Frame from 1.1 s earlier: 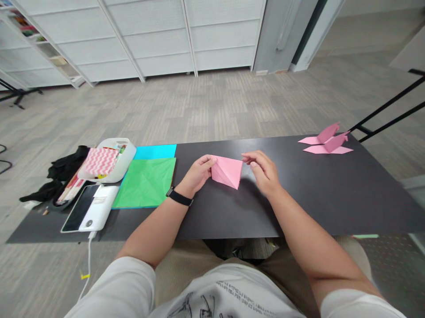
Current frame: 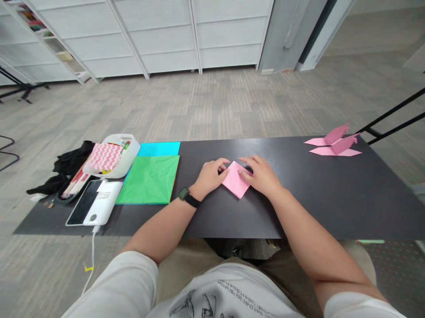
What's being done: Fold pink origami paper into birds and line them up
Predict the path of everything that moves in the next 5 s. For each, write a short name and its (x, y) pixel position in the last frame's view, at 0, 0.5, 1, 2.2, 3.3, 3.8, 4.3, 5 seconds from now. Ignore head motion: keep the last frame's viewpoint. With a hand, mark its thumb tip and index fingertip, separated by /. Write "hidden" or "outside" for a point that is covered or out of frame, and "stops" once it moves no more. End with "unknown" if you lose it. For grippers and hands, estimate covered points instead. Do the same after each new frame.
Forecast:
folded pink origami paper: (236, 179) (236, 181) (236, 181) (236, 181) (237, 180) (231, 172) (231, 171) (235, 174)
left hand: (229, 171)/(231, 165) (229, 171)/(234, 165) (227, 173)/(234, 170) (233, 178)/(237, 163) (232, 180)/(237, 169) (226, 172)/(229, 171) (228, 174)/(231, 174) (231, 185)/(236, 180)
right hand: (242, 171)/(237, 161) (240, 173)/(234, 165) (240, 173)/(235, 165) (240, 172)/(235, 165) (259, 184)/(255, 181) (244, 181)/(237, 172) (246, 171)/(236, 167) (247, 171)/(240, 173)

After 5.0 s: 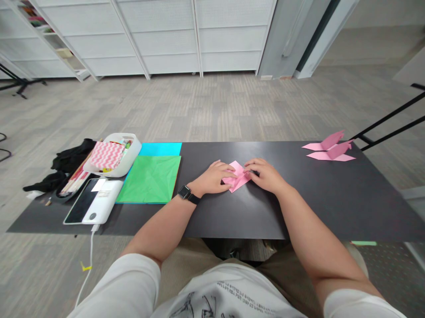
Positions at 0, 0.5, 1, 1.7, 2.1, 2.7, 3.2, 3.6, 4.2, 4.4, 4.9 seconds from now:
left hand: (232, 186)/(237, 182) (232, 189)/(238, 182) (232, 184)/(235, 185) (235, 185)/(233, 183) (235, 186)/(234, 183) (237, 186)/(237, 178) (237, 189)/(239, 181) (237, 190)/(237, 183) (237, 189)/(242, 178) (237, 187)/(240, 176) (233, 177)/(240, 175)
right hand: (247, 173)/(241, 174) (245, 171)/(242, 173) (244, 170)/(242, 172) (242, 170)/(242, 171) (242, 171)/(241, 171) (243, 169)/(242, 170) (242, 170)/(241, 170) (242, 169)/(241, 170) (246, 167)/(244, 161) (249, 165)/(249, 158) (243, 168)/(242, 167)

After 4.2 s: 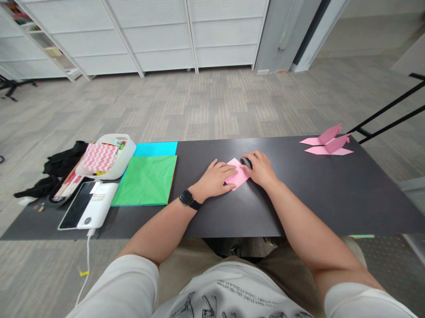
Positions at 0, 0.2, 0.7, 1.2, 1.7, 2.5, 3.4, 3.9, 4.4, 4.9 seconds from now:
left hand: (235, 187)/(239, 176) (235, 185)/(238, 174) (230, 175)/(237, 173) (230, 177)/(237, 172) (230, 178)/(236, 172) (231, 179)/(237, 170) (221, 167)/(224, 167) (217, 167)/(224, 168) (222, 169)/(226, 169) (222, 171)/(224, 171)
right hand: (244, 164)/(242, 158) (246, 162)/(246, 156) (241, 165)/(240, 165) (237, 180)/(240, 167) (236, 182)/(240, 165) (239, 171)/(235, 168) (241, 172)/(236, 168) (240, 173)/(236, 169) (239, 175)/(234, 172) (237, 180)/(231, 176)

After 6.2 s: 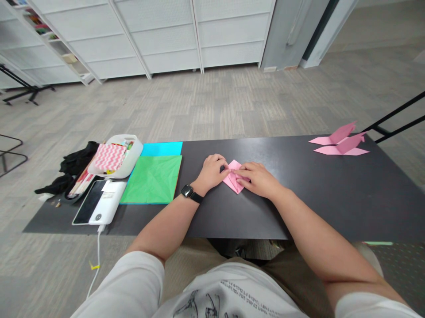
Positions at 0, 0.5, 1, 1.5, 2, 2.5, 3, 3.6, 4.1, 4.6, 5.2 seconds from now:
left hand: (229, 170)/(227, 170) (234, 174)/(232, 168) (235, 176)/(238, 171) (231, 180)/(237, 175) (237, 192)/(241, 189) (237, 189)/(242, 187) (238, 191)/(243, 188) (238, 194)/(241, 190) (233, 183)/(237, 179) (232, 177)/(236, 168) (236, 198)/(243, 191)
right hand: (239, 180)/(231, 174) (240, 176)/(237, 172) (241, 175)/(238, 170) stops

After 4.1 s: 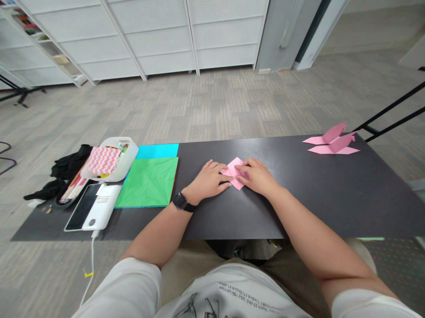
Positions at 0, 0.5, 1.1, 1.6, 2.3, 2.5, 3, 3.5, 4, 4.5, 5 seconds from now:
folded pink origami paper: (234, 173) (234, 174) (235, 173) (236, 173) (239, 175) (236, 177) (235, 178) (234, 181) stops
left hand: (229, 184)/(234, 180) (229, 178)/(232, 169) (233, 199)/(240, 192) (232, 181)/(236, 179) (230, 179)/(232, 178) (229, 176)/(229, 176) (227, 175)/(230, 168) (228, 172)/(228, 173) (228, 171)/(229, 173) (230, 180)/(230, 180) (227, 186)/(235, 182)
right hand: (238, 177)/(234, 169) (238, 177)/(234, 170) (240, 176)/(234, 169) (240, 175)/(234, 169) (244, 167)/(242, 161) (242, 169)/(241, 164) (241, 171)/(238, 168) (241, 171)/(236, 170) (239, 172)/(235, 172) (243, 176)/(234, 176) (242, 177)/(232, 175)

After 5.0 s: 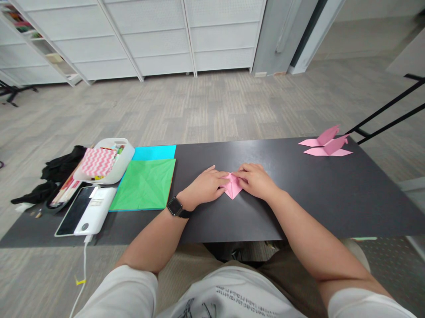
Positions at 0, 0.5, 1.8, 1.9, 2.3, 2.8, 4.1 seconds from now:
folded pink origami paper: (232, 185) (234, 185) (232, 184) (232, 185) (232, 182) (232, 180) (232, 176)
left hand: (225, 188)/(233, 184) (226, 189)/(231, 185) (226, 179)/(225, 177) (226, 179)/(225, 177) (225, 181)/(230, 170) (229, 180)/(228, 168) (225, 179)/(234, 173)
right hand: (239, 179)/(230, 177) (241, 177)/(236, 177) (239, 175)/(238, 175) (238, 174)/(238, 175) (239, 171)/(237, 168) (238, 167)/(239, 174) (239, 174)/(233, 174)

